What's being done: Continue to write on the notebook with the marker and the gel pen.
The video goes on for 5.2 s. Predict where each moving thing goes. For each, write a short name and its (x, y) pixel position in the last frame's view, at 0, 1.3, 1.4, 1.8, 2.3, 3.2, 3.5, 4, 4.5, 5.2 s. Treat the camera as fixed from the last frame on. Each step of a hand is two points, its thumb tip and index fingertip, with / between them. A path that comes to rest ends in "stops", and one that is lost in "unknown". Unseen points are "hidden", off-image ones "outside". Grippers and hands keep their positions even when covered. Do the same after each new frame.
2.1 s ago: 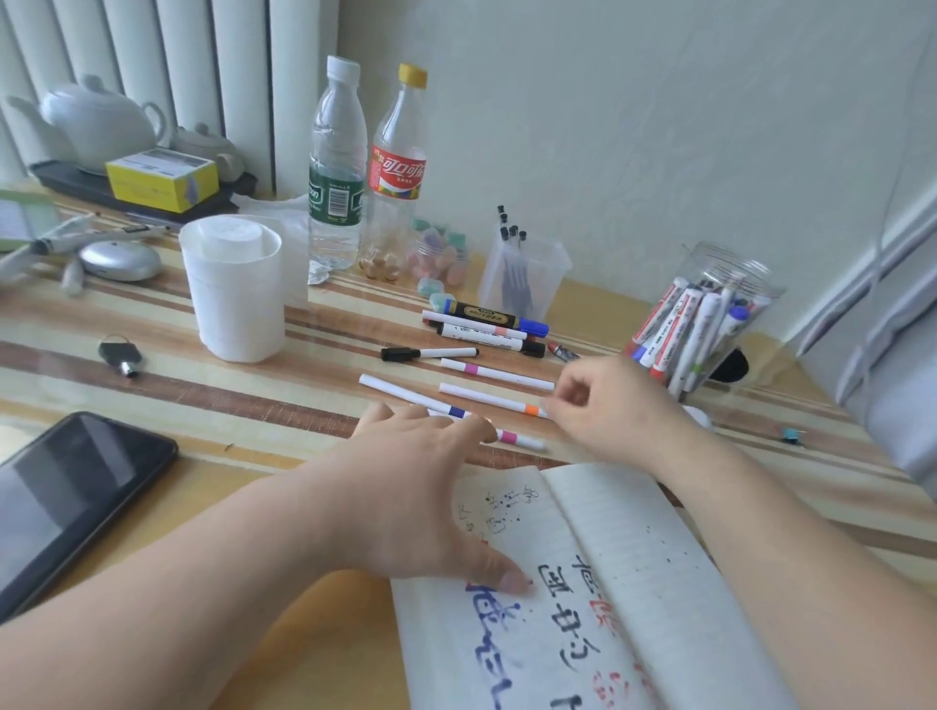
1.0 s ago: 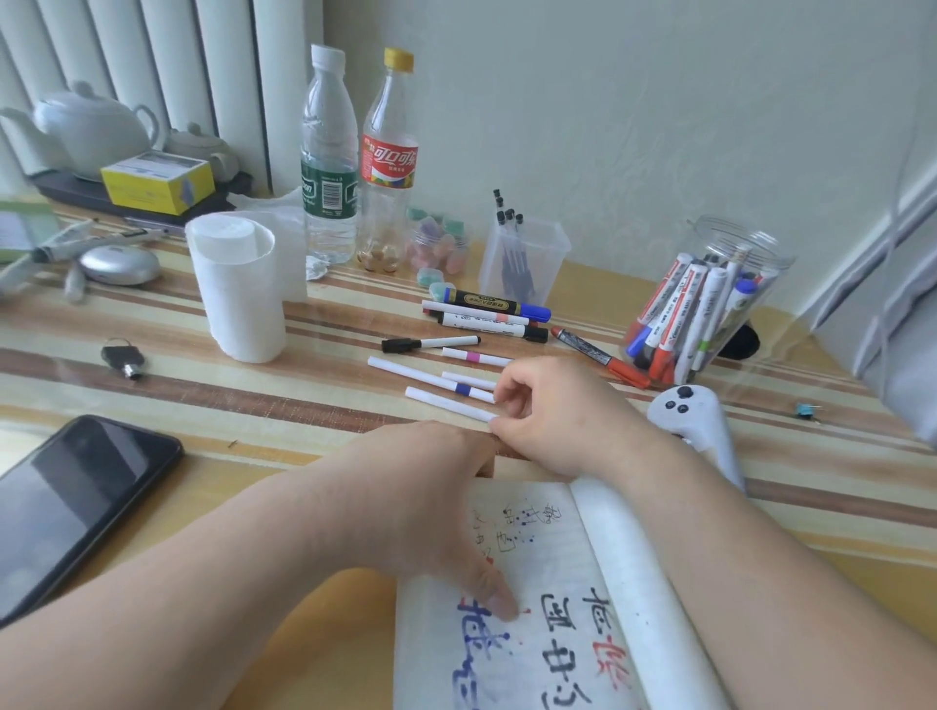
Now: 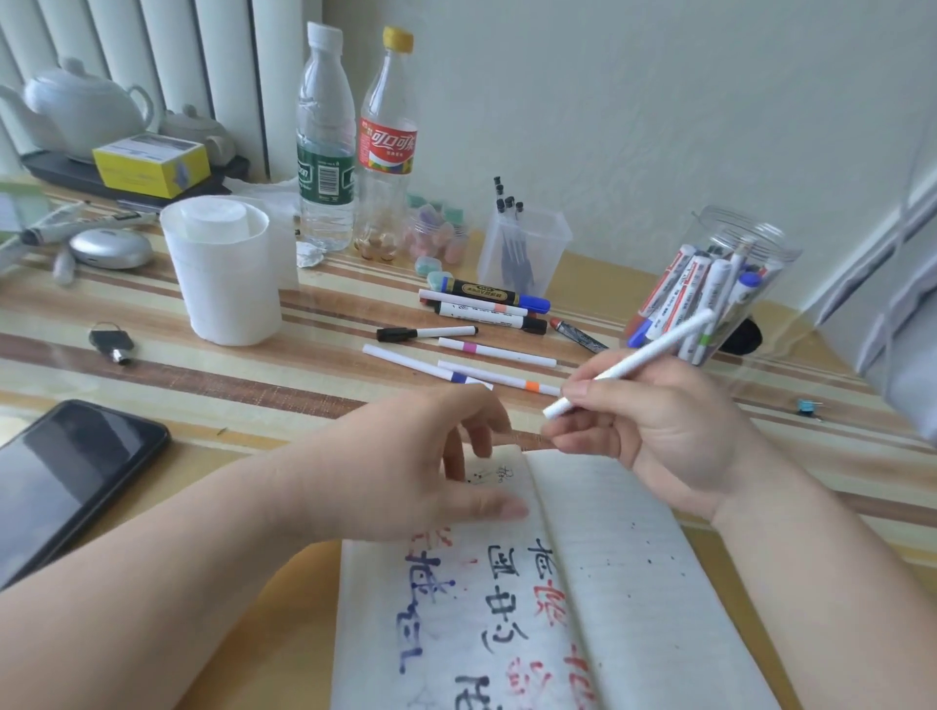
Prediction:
white pen with pink band: (630, 363) (573, 444) (570, 442) (554, 443) (548, 440) (555, 437) (555, 439) (553, 446) (566, 431) (605, 421)
left hand: (528, 511)/(513, 436) (504, 512)/(507, 472) (496, 574)/(515, 469) (517, 581)/(525, 463) (515, 578)/(529, 450) (513, 577)/(523, 458) (514, 581)/(523, 459) (513, 579)/(525, 457) (510, 585)/(526, 437) (530, 597)/(552, 395)
right hand: (559, 403)/(560, 397) (544, 451)/(539, 465) (539, 462)/(538, 465) (514, 461)/(504, 465) (499, 465)/(509, 474) (511, 462)/(517, 469) (512, 462)/(518, 472) (517, 477)/(518, 483) (537, 460)/(535, 470) (560, 428)/(558, 437)

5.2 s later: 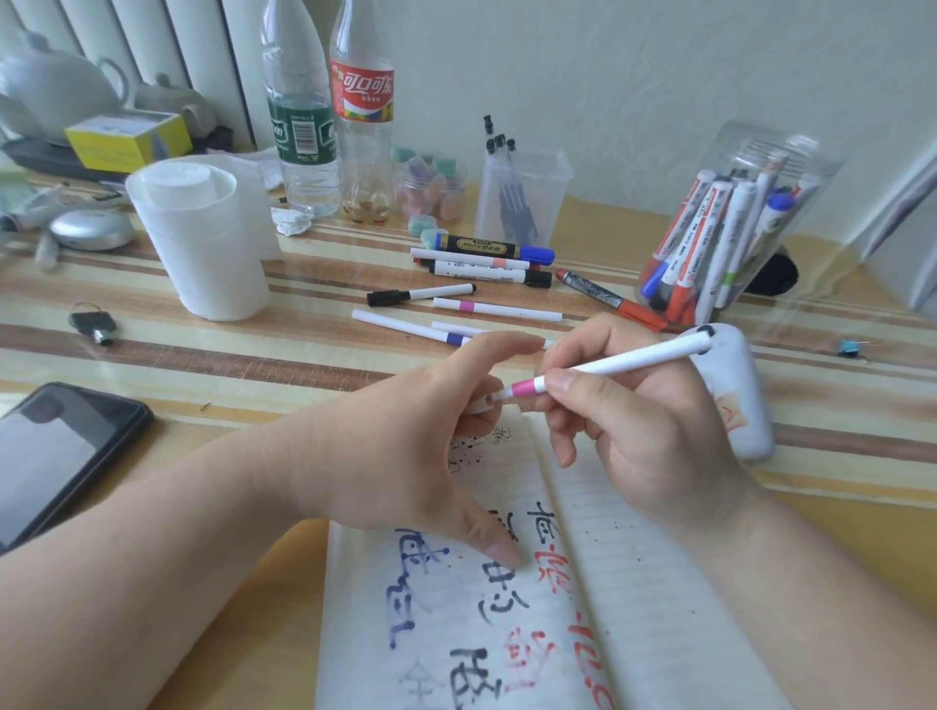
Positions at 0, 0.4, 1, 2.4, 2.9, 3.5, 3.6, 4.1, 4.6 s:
white pen with pink band: (600, 367) (580, 386) (549, 352) hidden (757, 167) stops
white pen with orange band: (480, 332) (480, 332) (480, 332) hidden (492, 334) (539, 393) (526, 401) (575, 360) (582, 348)
left hand: (522, 561)/(544, 344) (550, 558)/(552, 337) (542, 511)/(538, 317) (548, 522)/(537, 346) (534, 547)/(549, 369) (483, 346)/(499, 340) (498, 358)/(504, 345) (527, 400)/(482, 424) (524, 368)/(478, 420)
right hand: (552, 379)/(550, 389) (517, 392)/(522, 403) (508, 369)/(516, 359) (793, 81)/(796, 67) (510, 341)/(489, 318) (528, 352)/(532, 397) (512, 358)/(508, 403) (526, 349)/(520, 377) (543, 338)/(530, 374)

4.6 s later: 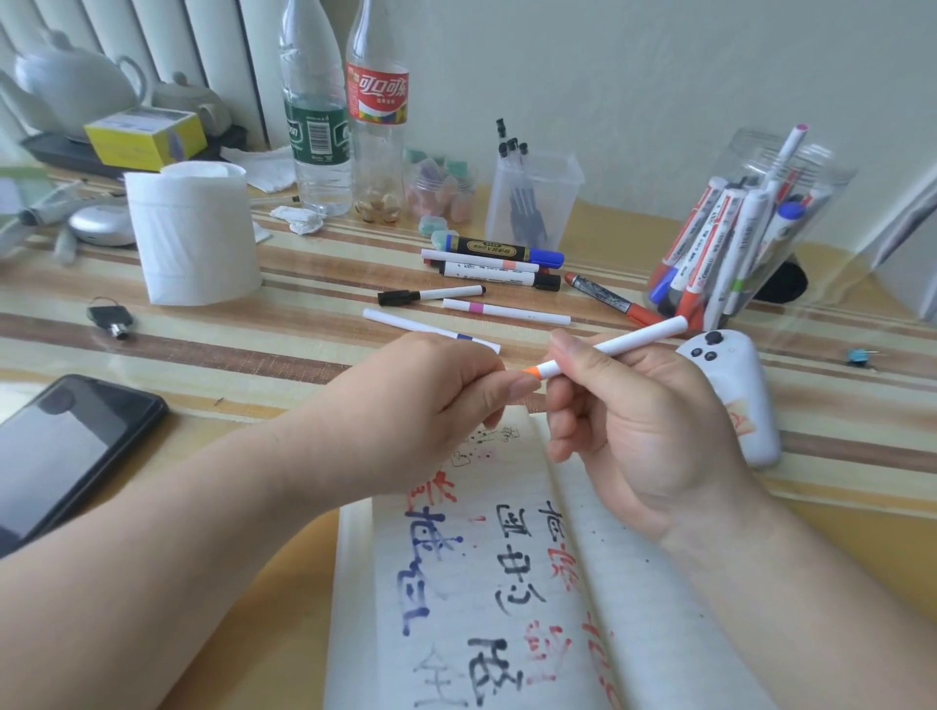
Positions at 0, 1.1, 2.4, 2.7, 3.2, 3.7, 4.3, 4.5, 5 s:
white pen with orange band: (593, 353) (589, 389) (591, 383) (593, 387) (593, 389) (595, 387) (627, 367) (626, 380) (623, 384)
left hand: (534, 371)/(486, 422) (558, 529)/(546, 422) (566, 522)/(546, 416) (566, 520)/(548, 419) (568, 519)/(548, 421) (566, 521)/(545, 419) (565, 540)/(562, 323) (560, 542)/(562, 300) (580, 538)/(574, 303)
right hand: (553, 342)/(539, 378) (540, 427)/(539, 430) (542, 423)/(544, 433) (542, 427)/(543, 437) (540, 431)/(542, 439) (545, 432)/(547, 440) (568, 400)/(570, 399) (563, 401)/(555, 400) (567, 391)/(570, 397)

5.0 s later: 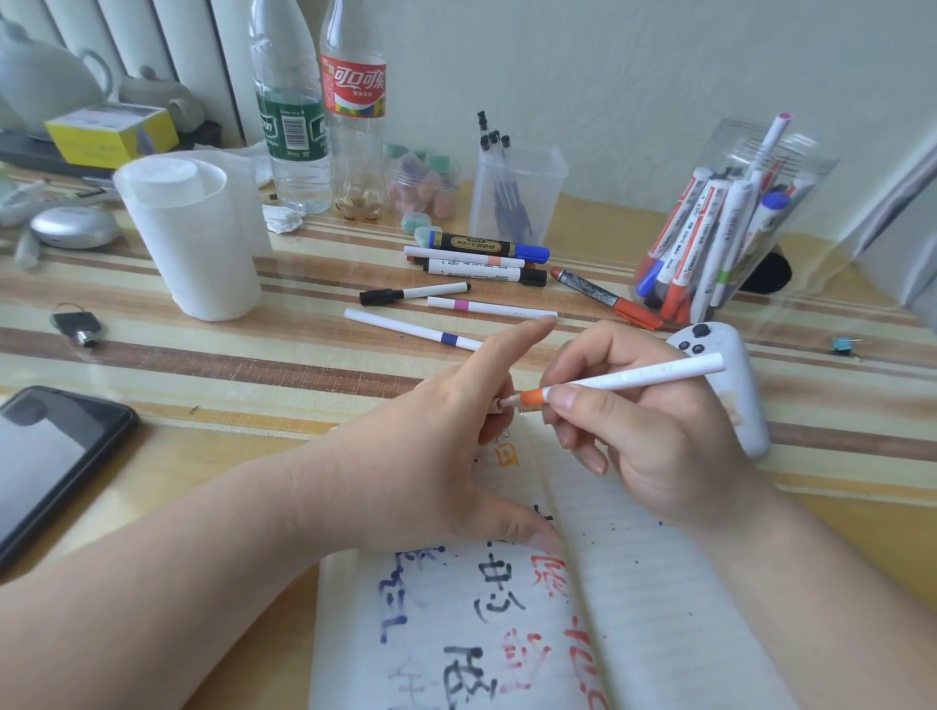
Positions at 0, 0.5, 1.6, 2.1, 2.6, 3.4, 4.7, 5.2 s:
white pen with orange band: (612, 382) (596, 407) (588, 343) (565, 332) (833, 52) (783, 143) hidden hidden
white pen with blue band: (416, 331) (416, 331) (416, 331) (416, 331) (416, 331) (416, 331) (537, 345) (576, 374)
left hand: (571, 541)/(560, 300) (542, 490)/(552, 310) (507, 403)/(488, 416) (509, 412)/(504, 420) (523, 407)/(517, 394) (534, 413)/(535, 393) (491, 382)/(425, 373) (499, 381)/(458, 419)
right hand: (554, 390)/(558, 396) (530, 410)/(528, 414) (549, 357)/(540, 375) (555, 349)/(543, 359) (793, 75)/(809, 87) (784, 55)/(832, 43) (514, 345)/(512, 361) (537, 365)/(516, 394)

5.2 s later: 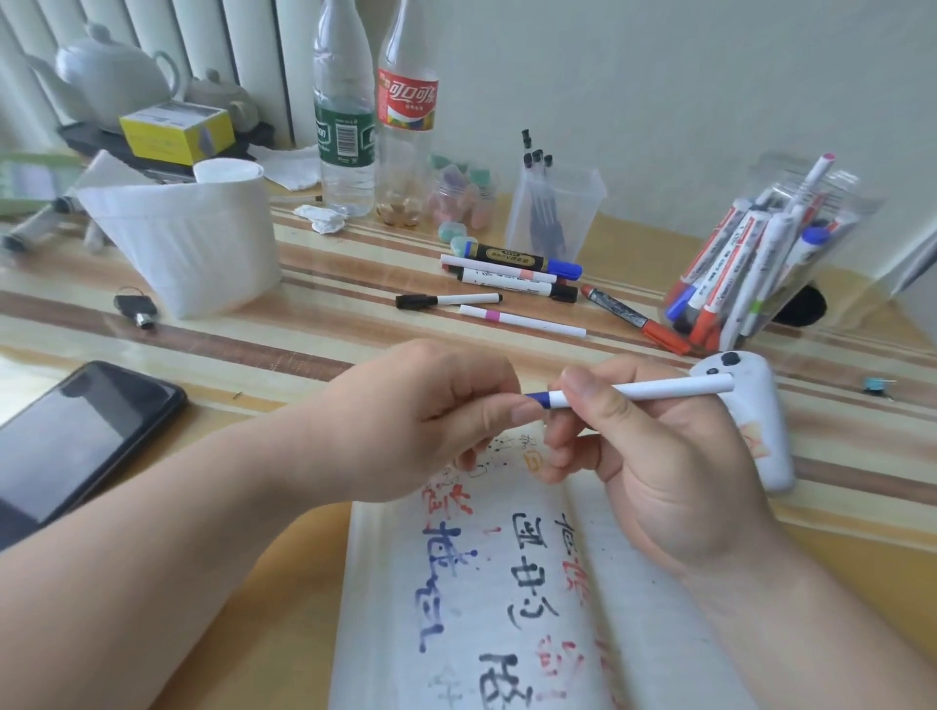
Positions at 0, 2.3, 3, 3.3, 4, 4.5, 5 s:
white pen with blue band: (615, 392) (554, 445) (566, 408) (565, 436) (555, 423) stops
open lined notebook: (589, 567) (571, 577) (579, 575) stops
left hand: (534, 393)/(489, 426) (473, 520)/(492, 450) (458, 567)/(498, 458) (455, 566)/(494, 451) (478, 578)/(501, 453) stops
right hand: (574, 380)/(549, 406) (496, 487)/(500, 484) (510, 422)/(516, 450) (504, 459)/(498, 453) (498, 460)/(504, 462) stops

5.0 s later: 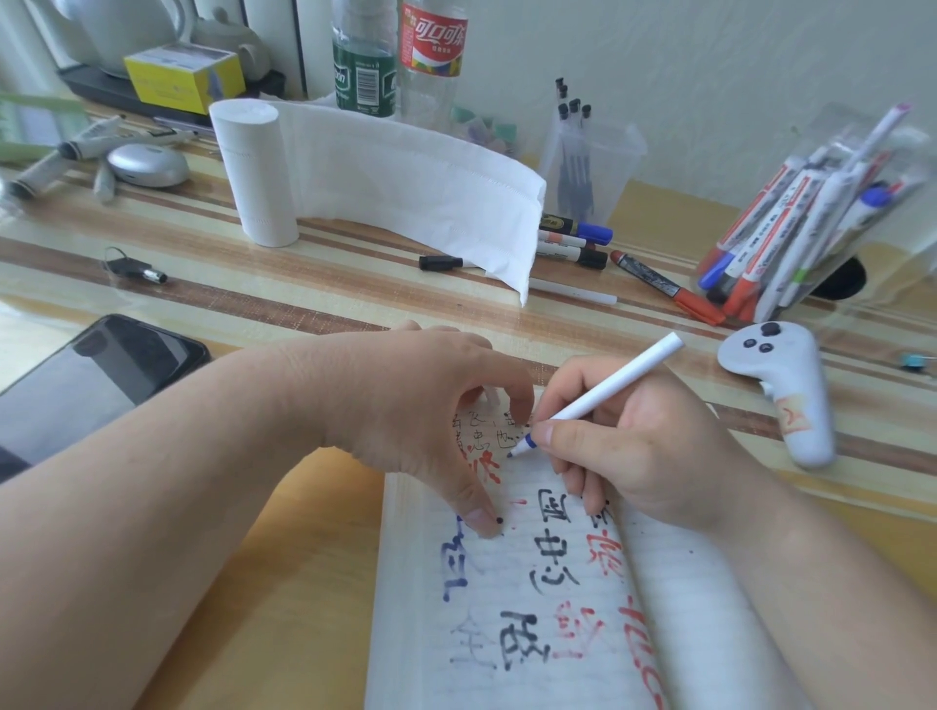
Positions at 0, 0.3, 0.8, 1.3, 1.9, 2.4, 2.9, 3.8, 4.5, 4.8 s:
white pen with blue band: (597, 395) (600, 395) (598, 395) (599, 399) (600, 391) (593, 401) (594, 403) (598, 403) (592, 415) (604, 401)
right hand: (537, 429)/(544, 434) (540, 429)/(546, 437) (538, 429)/(543, 435) (537, 433)/(543, 438) (536, 425)/(549, 433) (533, 433)/(548, 446) (537, 444)/(544, 450) (545, 441)/(549, 446) (533, 454)/(538, 456) (552, 450)/(561, 451)

